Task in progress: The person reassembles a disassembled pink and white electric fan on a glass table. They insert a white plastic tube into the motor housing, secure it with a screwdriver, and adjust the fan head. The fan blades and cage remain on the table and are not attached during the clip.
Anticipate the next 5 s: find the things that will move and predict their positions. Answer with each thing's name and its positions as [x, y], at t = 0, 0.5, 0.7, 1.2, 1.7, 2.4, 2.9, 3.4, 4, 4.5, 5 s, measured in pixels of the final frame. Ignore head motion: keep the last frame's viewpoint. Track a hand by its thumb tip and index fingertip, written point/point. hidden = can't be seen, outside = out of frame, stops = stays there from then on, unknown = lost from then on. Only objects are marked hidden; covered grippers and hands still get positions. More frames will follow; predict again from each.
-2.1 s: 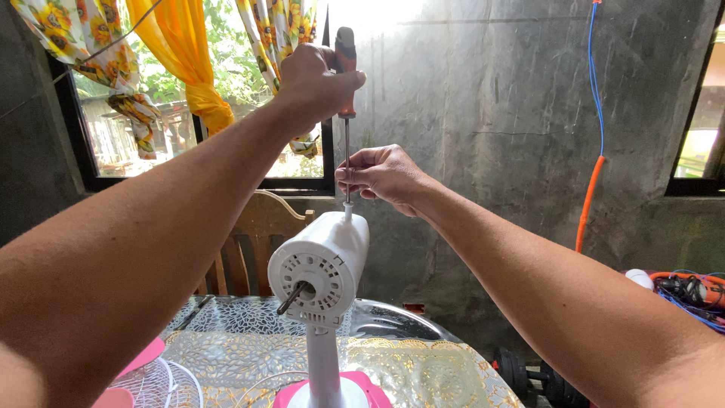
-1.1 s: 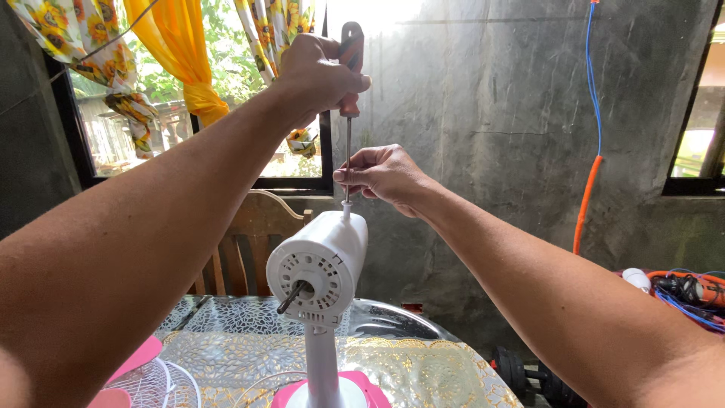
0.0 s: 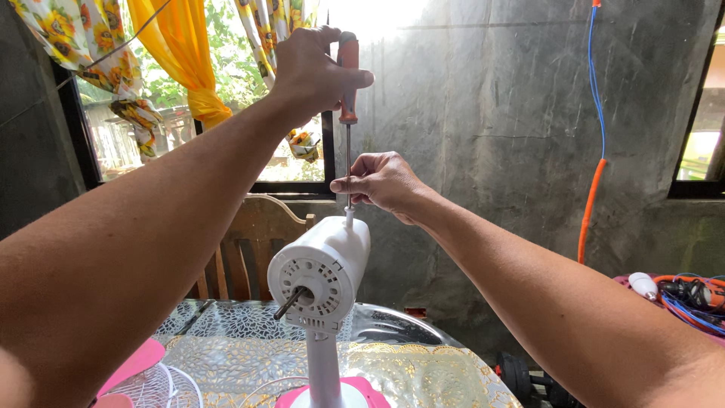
orange-handled screwdriver: [348, 117] [351, 117] [352, 114] [353, 117] [352, 114] [353, 117] [345, 116] [342, 115] [351, 94] [392, 104] [391, 128]
left hand: [368, 79]/[350, 39] [362, 80]/[359, 28] [361, 76]/[359, 29] [360, 79]/[358, 39] [353, 188]/[349, 181] [359, 211]/[356, 210] [356, 209]/[355, 209] stops
right hand: [333, 184]/[347, 184] [339, 186]/[345, 188] [342, 186]/[341, 191] [347, 169]/[343, 177] [341, 82]/[353, 14] [337, 83]/[345, 41] [335, 81]/[338, 45] [329, 80]/[338, 84] [331, 58]/[347, 78] [377, 61]/[392, 60] [373, 89]/[384, 55]

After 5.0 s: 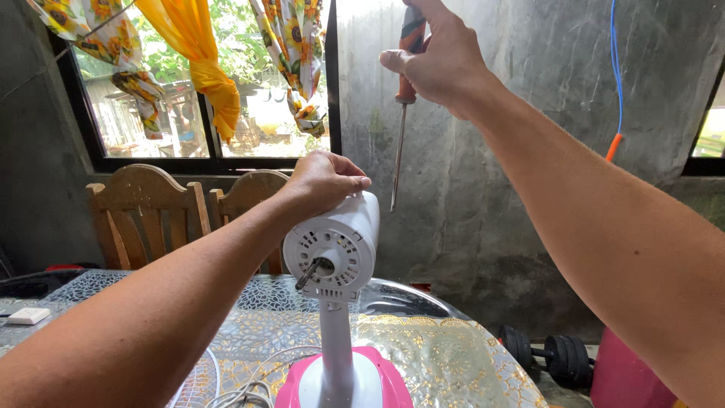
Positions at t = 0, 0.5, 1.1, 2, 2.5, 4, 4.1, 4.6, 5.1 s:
orange-handled screwdriver: [406, 99] [396, 161] [400, 357] outside outside hidden outside stops
left hand: [367, 182]/[362, 181] [366, 181]/[360, 180] [273, 226]/[274, 227] outside outside [287, 353]/[289, 352] [284, 354]/[288, 350] [288, 359]/[295, 357] [288, 401]/outside
right hand: [389, 56]/[400, 19] [374, 126]/[401, 89] [387, 320]/[405, 301] outside outside outside outside/[312, 405] [284, 384]/[290, 383] outside/[287, 398]

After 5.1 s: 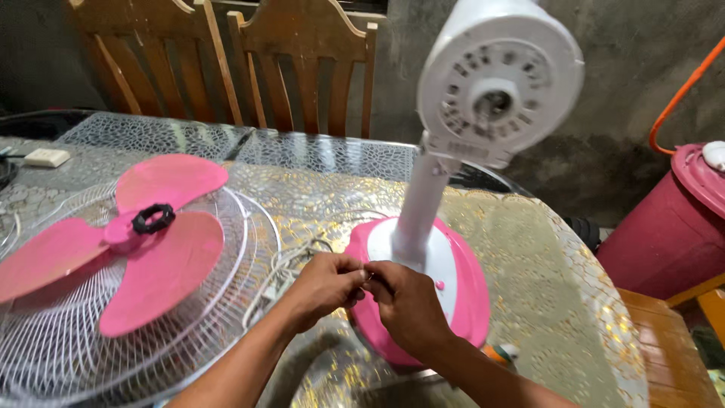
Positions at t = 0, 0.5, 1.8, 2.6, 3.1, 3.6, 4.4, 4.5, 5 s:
left hand: [365, 273]/[371, 281] [413, 376]/[415, 385] [412, 373]/[402, 365] [523, 25]/[475, 61] [526, 22]/[492, 64] [527, 26]/[492, 64] stops
right hand: [371, 283]/[369, 271] [431, 381]/[429, 371] [472, 404]/[469, 390] outside [522, 5]/outside outside outside stops

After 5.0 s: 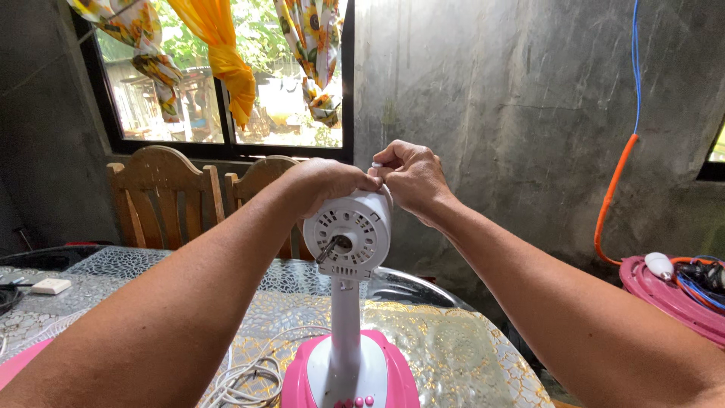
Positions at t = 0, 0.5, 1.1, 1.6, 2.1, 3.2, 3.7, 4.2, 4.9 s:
left hand: [380, 184]/[369, 203] [381, 184]/[370, 205] [375, 176]/[368, 203] [367, 170]/[361, 212] [354, 170]/[358, 218] [335, 176]/[375, 198] [330, 175]/[372, 198] [318, 255]/[328, 271] [365, 281]/[351, 275]
right hand: [373, 170]/[375, 164] [372, 169]/[375, 160] [377, 172]/[373, 164] [383, 170]/[395, 161] [386, 176]/[369, 200] [374, 242]/[374, 196] [381, 244]/[371, 207] [383, 262]/[375, 279] [370, 260]/[366, 276]

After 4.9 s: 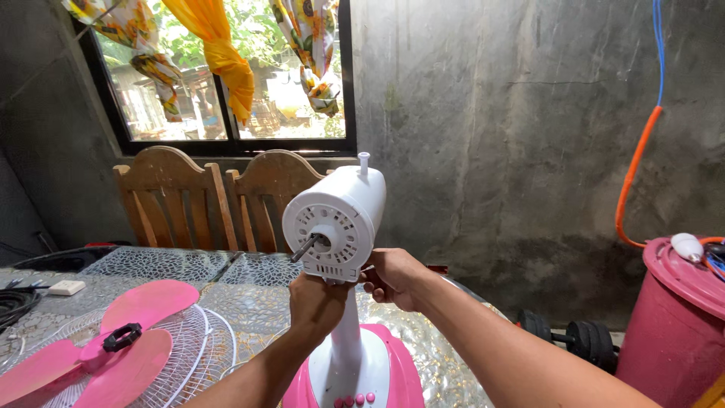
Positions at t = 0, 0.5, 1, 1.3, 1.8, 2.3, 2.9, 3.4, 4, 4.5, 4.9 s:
left hand: [356, 274]/[343, 268] [357, 278]/[351, 269] [355, 280]/[353, 277] [352, 279]/[352, 277] [352, 280]/[350, 278] [350, 282]/[352, 276] [350, 283]/[347, 278] [349, 283]/[347, 274] [349, 279]/[348, 272] [352, 278]/[351, 269] [274, 214]/[285, 222]
right hand: [360, 252]/[355, 269] [362, 264]/[351, 270] [372, 242]/[377, 279] [359, 253]/[368, 271] [356, 251]/[362, 267] [349, 256]/[345, 270] [366, 255]/[369, 273] [351, 255]/[345, 273] [355, 264]/[342, 269] [355, 268]/[351, 263] [398, 217]/[416, 203]

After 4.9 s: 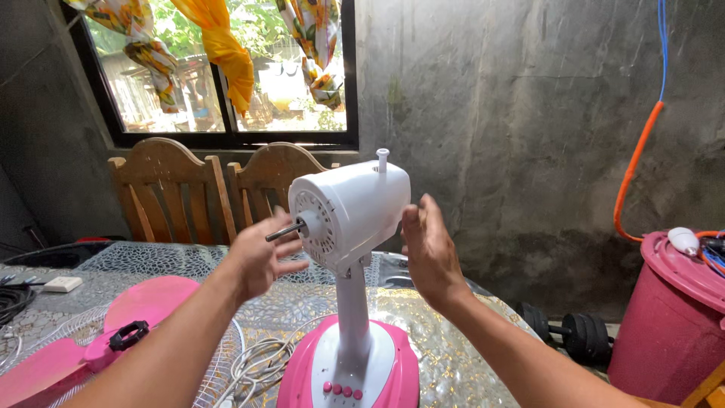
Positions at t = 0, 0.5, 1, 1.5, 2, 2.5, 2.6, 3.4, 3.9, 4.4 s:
left hand: [282, 210]/[291, 217] [329, 153]/[335, 167] [340, 172]/[341, 207] [338, 173]/[351, 210] [336, 173]/[350, 213] [336, 170]/[351, 211] [336, 169]/[350, 210] [363, 288]/[362, 270] [365, 263]/[356, 258] [365, 264]/[358, 252]
right hand: [412, 212]/[426, 197] [337, 243]/[418, 172] [335, 255]/[373, 175] [344, 250]/[382, 171] [344, 251]/[385, 174] [349, 249]/[388, 173] [351, 249]/[387, 172] [340, 263]/[396, 158] [348, 254]/[379, 164] [357, 252]/[367, 161]

